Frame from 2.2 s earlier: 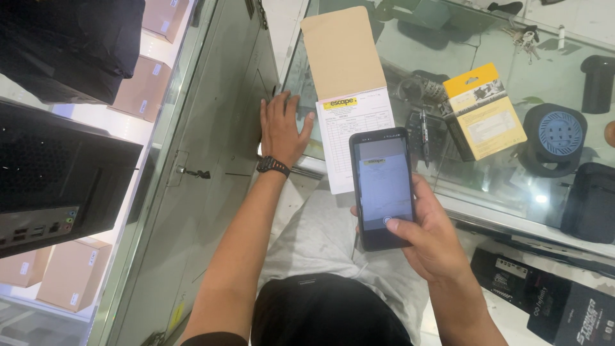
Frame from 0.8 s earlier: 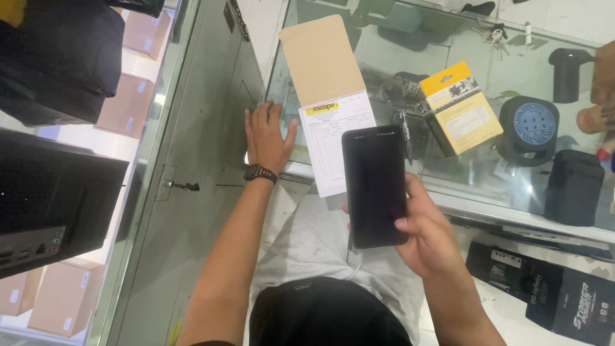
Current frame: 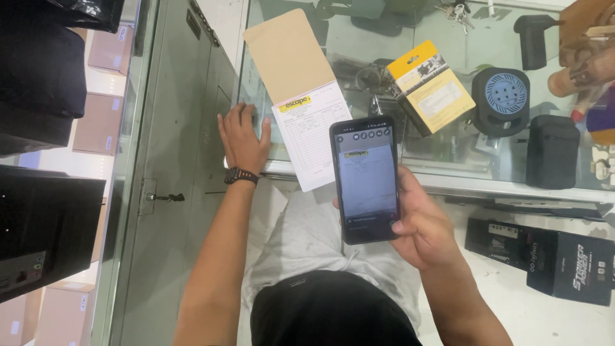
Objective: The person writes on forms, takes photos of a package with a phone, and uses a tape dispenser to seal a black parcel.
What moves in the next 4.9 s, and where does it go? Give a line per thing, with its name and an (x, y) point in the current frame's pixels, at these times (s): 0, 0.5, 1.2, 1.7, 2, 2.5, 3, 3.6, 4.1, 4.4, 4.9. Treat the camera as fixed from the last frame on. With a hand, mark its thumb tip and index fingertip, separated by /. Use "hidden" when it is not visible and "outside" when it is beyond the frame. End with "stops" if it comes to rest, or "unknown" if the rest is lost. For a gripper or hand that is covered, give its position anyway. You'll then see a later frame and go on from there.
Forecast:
black smartphone: (366, 180) (371, 184) (388, 184) (476, 164) stops
receipt book with tan cover: (305, 98) (305, 98) (305, 98) (308, 109) (308, 113) (305, 114) (300, 114) (299, 114) (305, 118) stops
white receipt sheet: (312, 138) (312, 138) (312, 138) (338, 140) (343, 140) (339, 138) (340, 139) (374, 167) (346, 148) (365, 146) (370, 144)
pink receipt sheet: hidden hidden hidden hidden hidden hidden hidden hidden (326, 112) (294, 120) (412, 220)
left hand: (266, 121)/(253, 108) (268, 119)/(253, 108) (271, 122)/(256, 108) (304, 154)/(299, 130) (310, 119)/(312, 101) (310, 107)/(315, 86) (301, 102)/(313, 86) (298, 101)/(304, 80) (316, 153)/(315, 146) (265, 136)/(262, 122) (393, 202)/(385, 184)
right hand: (396, 231)/(374, 163) (395, 241)/(377, 171) (421, 210)/(396, 169) (499, 157)/(496, 158) (419, 154)/(422, 148) (350, 147)/(376, 123) (372, 144)/(398, 136) (409, 185)/(431, 176) (392, 171)/(396, 174) (412, 171)/(416, 169) (434, 225)/(425, 207)

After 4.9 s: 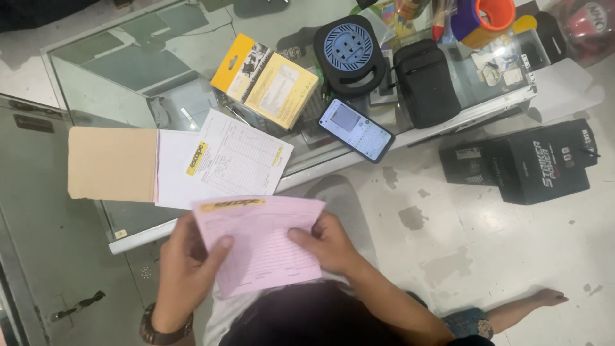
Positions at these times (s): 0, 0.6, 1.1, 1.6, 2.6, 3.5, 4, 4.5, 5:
pink receipt sheet: (261, 242) (327, 233) (326, 247) (333, 262) (363, 254) (329, 249) (289, 261) (298, 277) (307, 266)
left hand: (224, 238)/(217, 220) (282, 214)/(297, 205) (279, 232)/(294, 209) (306, 251)/(301, 233) (345, 236)/(364, 239) (295, 262)/(313, 264) (273, 290)/(266, 263) (275, 279)/(281, 271) (302, 276)/(307, 261)
right hand: (289, 235)/(282, 216) (359, 219)/(349, 205) (365, 232)/(357, 214) (379, 256)/(356, 248) (393, 232)/(380, 227) (351, 249)/(350, 252) (301, 245)/(299, 239) (300, 271)/(303, 262) (315, 260)/(313, 242)

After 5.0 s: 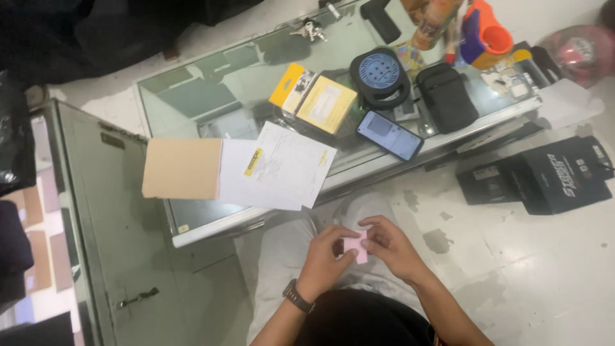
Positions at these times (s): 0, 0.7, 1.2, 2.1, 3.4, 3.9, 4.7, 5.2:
pink receipt sheet: (357, 246) (340, 234) (340, 234) (311, 258) hidden hidden hidden hidden
black parcel with yellow tape: (13, 250) (13, 250) (13, 250) (13, 250) (13, 250) outside outside (117, 207)
left hand: (354, 252)/(359, 238) (355, 241)/(355, 229) (350, 242)/(349, 233) (327, 247)/(327, 240) (151, 245)/(130, 242) outside outside (61, 259)/(62, 246)
right hand: (362, 243)/(360, 228) (361, 244)/(358, 230) (359, 235)/(358, 232) (346, 235)/(345, 229) unknown

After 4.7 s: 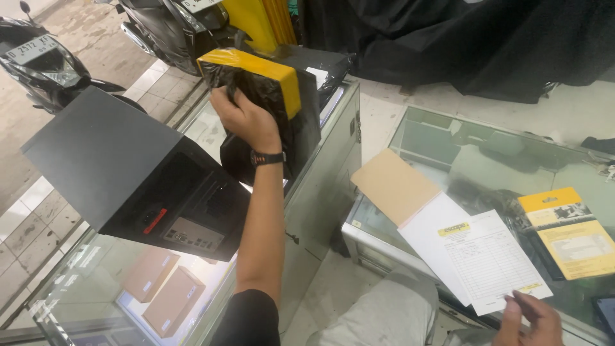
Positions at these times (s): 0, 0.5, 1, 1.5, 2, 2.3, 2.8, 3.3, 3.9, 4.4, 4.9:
white receipt sheet: (493, 261) (493, 261) (493, 261) (492, 270) (467, 330) (463, 320) outside outside outside (484, 338) (518, 344)
black parcel with yellow tape: (269, 111) (384, 183) (393, 200) (387, 198) stops
left hand: (231, 93)/(237, 96) (340, 187)/(345, 180) (381, 227)/(372, 233) (430, 311)/(418, 289) (468, 337)/(448, 280) (459, 325)/(451, 275) (457, 333)/(457, 323) (473, 333)/(476, 299) (478, 338)/(486, 322) (475, 328)/(485, 335) (512, 337)/(517, 332)
right hand: (511, 302)/(517, 293) (378, 236)/(430, 201) (410, 257)/(446, 237) (496, 316)/(491, 298) (481, 328)/(486, 313) (483, 326)/(485, 312) outside/(489, 340) (489, 342)/(494, 329) outside/(501, 342) (489, 338)/(495, 323) (523, 345)/(529, 344)

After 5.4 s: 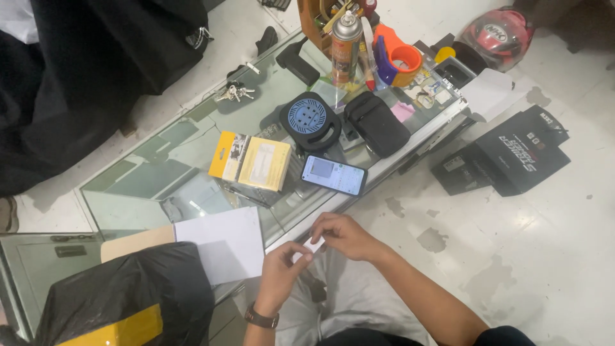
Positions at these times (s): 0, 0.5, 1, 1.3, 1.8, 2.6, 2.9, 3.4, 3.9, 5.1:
white receipt sheet: (309, 248) (314, 218) (310, 211) (300, 206) (264, 219) (296, 224) (283, 218) (276, 217) (272, 212) (261, 211)
black zip pouch: (377, 124) (377, 124) (377, 124) (377, 124) (377, 124) (377, 124) (372, 128) (356, 126) stops
left hand: (310, 254)/(307, 254) (317, 224)/(316, 216) (308, 213)/(309, 213) (300, 211)/(298, 204) (269, 219)/(266, 217) (297, 229)/(292, 227) (289, 220)/(283, 217) (282, 212)/(281, 206) (271, 207)/(281, 200) (261, 208)/(270, 200)
right hand: (325, 237)/(311, 242) (324, 208)/(321, 209) (344, 176)/(339, 175) (399, 104)/(396, 101) (340, 180)/(339, 171) (369, 159)/(385, 139) (373, 148)/(390, 126) (358, 141)/(375, 124) (358, 187)/(369, 161) (353, 195)/(347, 176)

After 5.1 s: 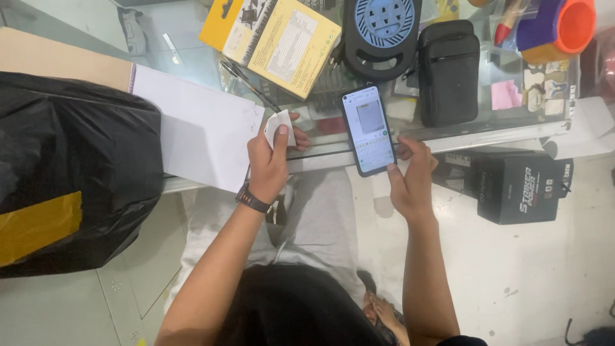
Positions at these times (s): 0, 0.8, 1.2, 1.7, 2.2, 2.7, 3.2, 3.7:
white receipt sheet: (279, 127) (278, 127) (278, 128) (277, 127) (277, 127) (282, 138) (284, 140) (278, 134)
orange and purple tape dispenser: (557, 29) (557, 29) (557, 29) (557, 29) (557, 29) (578, 14) (581, 54) (610, 49)
left hand: (282, 125)/(297, 118) (281, 126)/(296, 117) (280, 126)/(296, 116) (279, 126)/(291, 113) (283, 130)/(279, 108) (292, 136)/(286, 121) (292, 136)/(287, 123) (288, 133)/(283, 122)
right hand: (391, 165)/(400, 140) (387, 167)/(401, 139) (392, 166)/(400, 137) (389, 166)/(396, 133) (390, 163)/(398, 130) (540, 60)/(587, 31) (553, 89)/(571, 81) outside

